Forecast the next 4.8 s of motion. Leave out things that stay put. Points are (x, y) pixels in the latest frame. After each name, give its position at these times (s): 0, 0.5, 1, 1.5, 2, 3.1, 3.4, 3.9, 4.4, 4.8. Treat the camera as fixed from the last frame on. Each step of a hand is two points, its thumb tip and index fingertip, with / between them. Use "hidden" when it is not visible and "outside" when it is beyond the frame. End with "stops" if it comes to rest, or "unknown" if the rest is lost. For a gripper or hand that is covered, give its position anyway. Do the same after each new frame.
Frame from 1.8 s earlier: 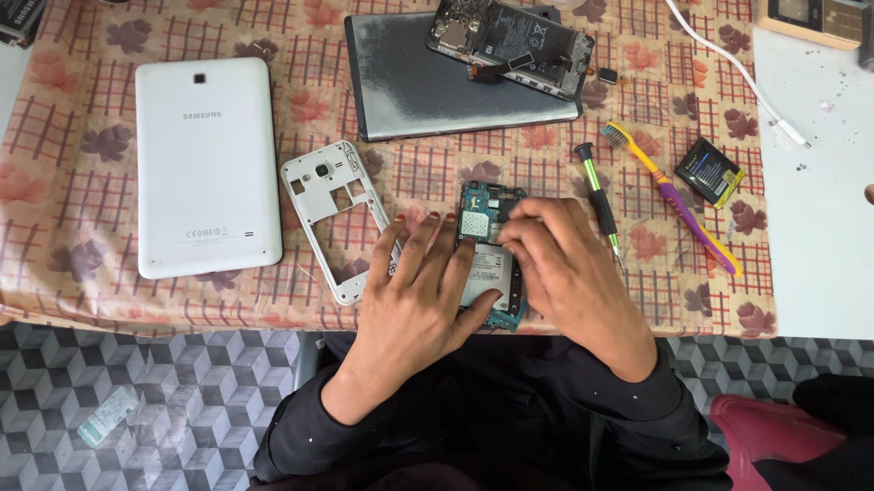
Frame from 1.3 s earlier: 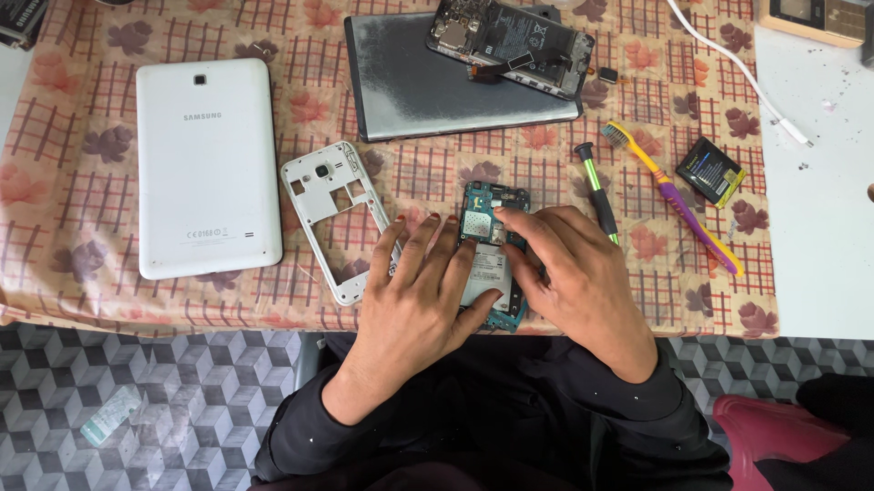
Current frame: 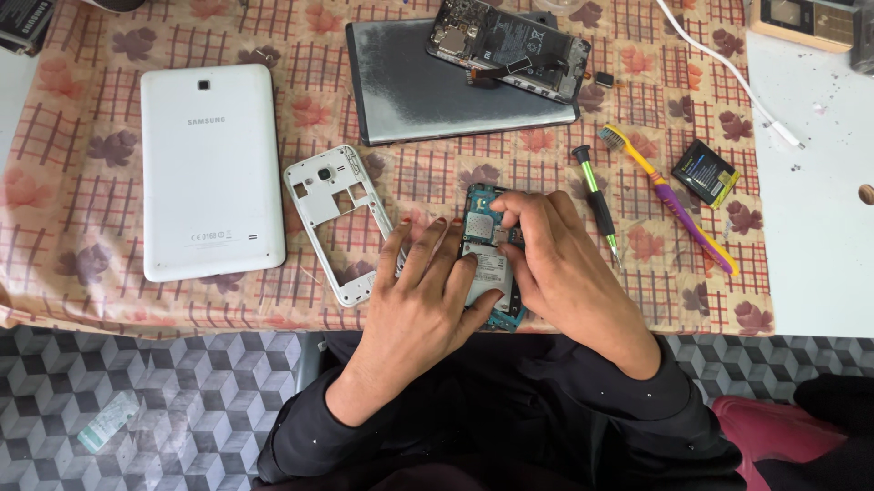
yellow and purple toothbrush: (669, 199) (669, 199) (669, 199) (669, 199) (669, 199) (669, 199) (669, 199) (722, 209) (619, 352) (592, 326)
teal main circuit board: (488, 220) (490, 221) (502, 210) (435, 277) (447, 265) (525, 284) (519, 277) stops
black phone chassis: (492, 261) (493, 259) (497, 258) (404, 216) stops
teal L-shaped circuit strip: (512, 318) (512, 318) (512, 318) (480, 302) (431, 266) stops
left hand: (495, 289)/(463, 261) (493, 289)/(467, 256) (488, 277)/(464, 243) (428, 272)/(412, 256) (447, 283)/(428, 241) (500, 319)/(489, 246) (501, 319)/(485, 267) (508, 337)/(503, 298) (494, 342)/(495, 311) (481, 343)/(495, 304)
right hand: (510, 251)/(501, 200) (510, 248)/(501, 203) (516, 245)/(541, 226) (480, 324)/(494, 304) (580, 324)/(587, 299) (563, 313)/(560, 290) (736, 277)/(752, 258) (760, 284)/(777, 291) (646, 373)/(648, 346) (628, 357)/(616, 329)

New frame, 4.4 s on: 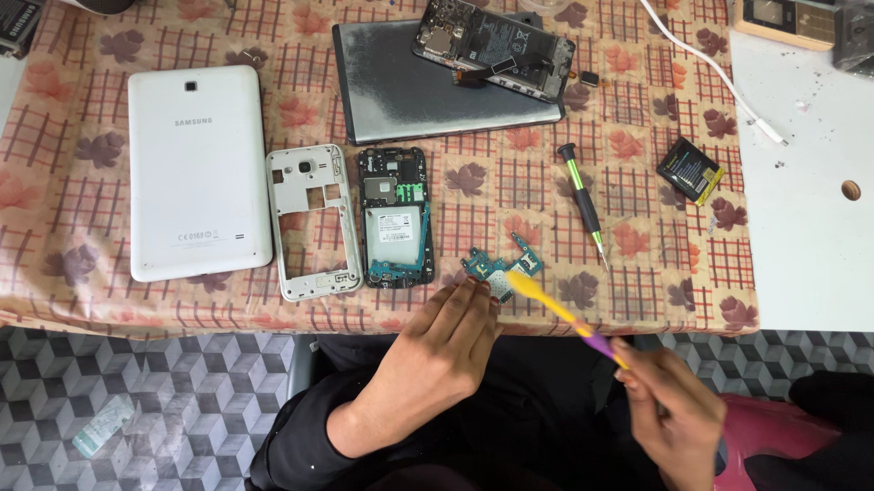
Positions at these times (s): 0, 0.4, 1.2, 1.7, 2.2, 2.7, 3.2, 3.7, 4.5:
yellow and purple toothbrush: (599, 344) (574, 320) (561, 318) (562, 313) (557, 318) (563, 318) (563, 326) (571, 326) (591, 351)
left hand: (481, 335)/(482, 305) (469, 336)/(481, 299) (461, 334)/(488, 297) (462, 340)/(486, 299) (462, 339)/(486, 295) (461, 339)/(487, 298) (464, 339)/(484, 300) (462, 341)/(485, 300) (454, 334)/(471, 280)
right hand: (626, 364)/(626, 338) (609, 349)/(597, 323) (600, 341)/(588, 324) (599, 338)/(588, 314) (597, 343)/(583, 317) (600, 345)/(588, 319) (600, 352)/(592, 331) (607, 350)/(595, 326) (625, 371)/(619, 352)

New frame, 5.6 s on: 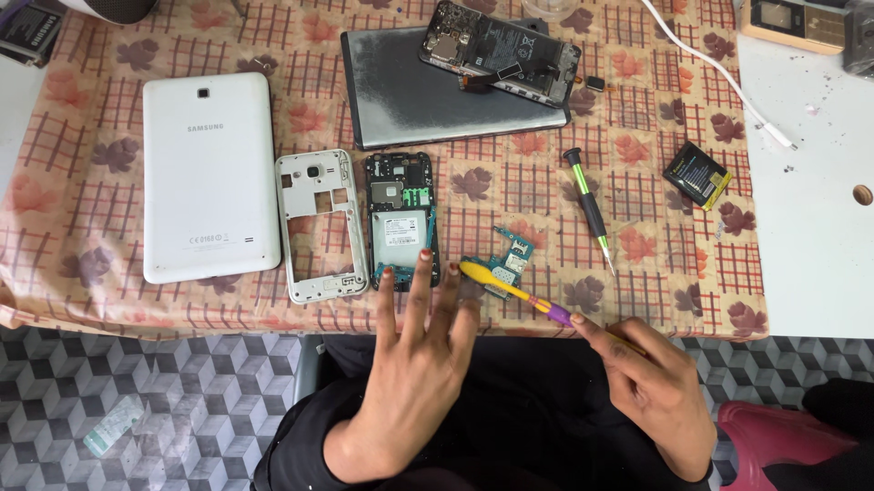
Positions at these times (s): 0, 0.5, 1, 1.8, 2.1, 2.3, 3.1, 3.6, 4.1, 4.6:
yellow and purple toothbrush: (560, 315) (552, 326) (559, 321) (590, 320) (608, 345) (615, 342) (582, 319) (601, 323) (572, 297) (608, 325)
teal main circuit board: (503, 267) (504, 267) (506, 267) (510, 271) (510, 271) (510, 271) (506, 254) (505, 253) (502, 252) (520, 269)
left hand: (454, 335)/(460, 293) (460, 344)/(483, 292) (461, 345)/(488, 289) (471, 342)/(487, 288) (464, 341)/(486, 292) (459, 336)/(476, 304) (459, 339)/(478, 297) (522, 358)/(499, 274) (519, 345)/(494, 274) (520, 342)/(501, 279)
right hand: (603, 345)/(585, 319) (595, 357)/(577, 331) (602, 351)/(586, 329) (631, 356)/(616, 326) (644, 373)/(634, 344) (650, 367)/(641, 342) (624, 345)/(607, 321) (641, 359)/(628, 326) (619, 344)/(595, 305) (646, 363)/(636, 329)

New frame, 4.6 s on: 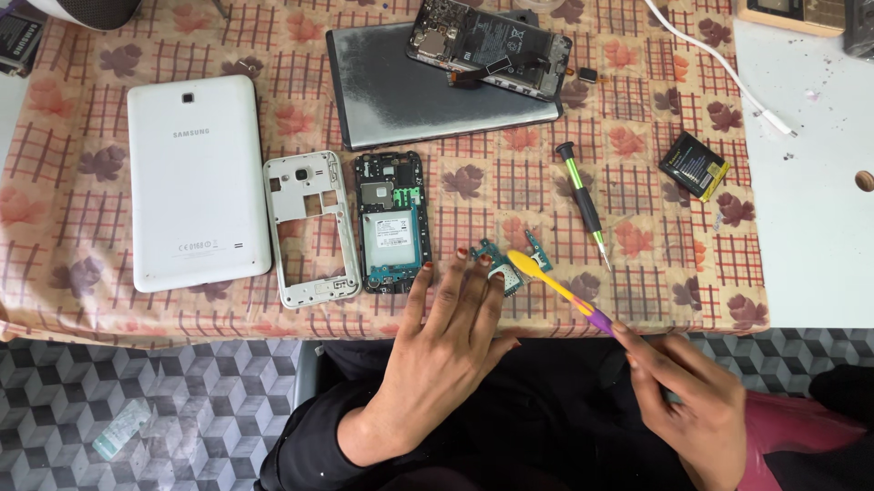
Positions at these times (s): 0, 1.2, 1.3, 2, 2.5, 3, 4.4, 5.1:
yellow and purple toothbrush: (601, 321) (601, 334) (600, 330) (624, 346) (626, 337) (732, 324) (593, 307) (566, 307)
left hand: (514, 340)/(493, 277) (510, 329)/(494, 276) (508, 329)/(494, 276) (507, 331)/(494, 277) (504, 324)/(493, 277) (502, 321)/(493, 278) (507, 398)/(500, 339) (494, 340)/(492, 283)
right hand: (639, 357)/(629, 324) (619, 359)/(626, 341) (613, 356)/(621, 338) (637, 365)/(649, 342) (638, 354)/(651, 336) (691, 332)/(708, 305) (540, 316)/(565, 296) (583, 333)/(575, 295)

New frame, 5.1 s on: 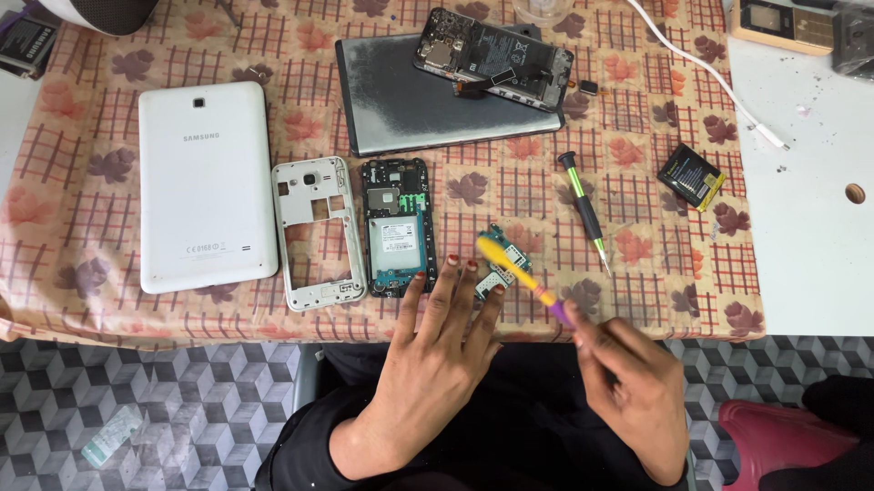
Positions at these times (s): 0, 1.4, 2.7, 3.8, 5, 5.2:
yellow and purple toothbrush: (561, 312) (571, 303) (611, 335) (588, 334) (562, 348) (549, 330)
left hand: (492, 344)/(490, 288) (499, 337)/(496, 280) (489, 334)/(497, 284) (497, 364)/(491, 306) (488, 353)/(493, 316) (486, 348)/(496, 313)
right hand: (578, 337)/(571, 301) (591, 332)/(583, 298) (626, 355)/(626, 321) (607, 357)/(601, 324) (585, 372)/(571, 337) (574, 361)/(559, 324)

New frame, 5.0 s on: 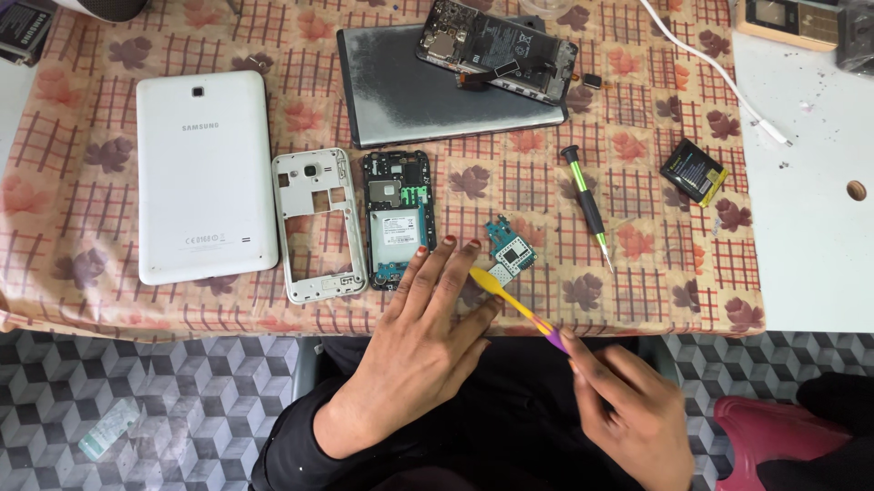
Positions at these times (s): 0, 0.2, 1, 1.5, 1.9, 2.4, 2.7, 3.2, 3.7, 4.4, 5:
yellow and purple toothbrush: (557, 340) (545, 322) (592, 339) (570, 321) (617, 309) (613, 302) (620, 329) (623, 345) (691, 250) (647, 215) (650, 217)
teal main circuit board: (505, 263) (506, 261) (509, 268) (518, 275) (519, 273) (520, 273) (519, 275) (517, 273) (511, 266) stops
teal L-shaped circuit strip: (422, 241) (422, 241) (422, 241) (422, 241) (422, 241) (422, 241) (422, 241) (422, 241) (422, 241) (422, 241) (476, 291)
left hand: (485, 344)/(491, 308) (483, 340)/(493, 305) (474, 362)/(496, 310) (480, 365)/(499, 304) (495, 366)/(514, 299) (494, 363)/(515, 298) (494, 358)/(515, 301) (494, 353)/(515, 299) (487, 327)/(496, 290) (418, 288)/(423, 265) (451, 307)/(460, 279)
right hand: (580, 363)/(567, 329) (569, 353)/(555, 316) (613, 363)/(609, 330) (591, 342)/(586, 312) (638, 337)/(635, 300) (634, 330)/(631, 292) (635, 353)/(635, 317) (644, 369)/(639, 335) (704, 295)/(713, 263) (663, 263)/(672, 227) (490, 293)/(489, 252)

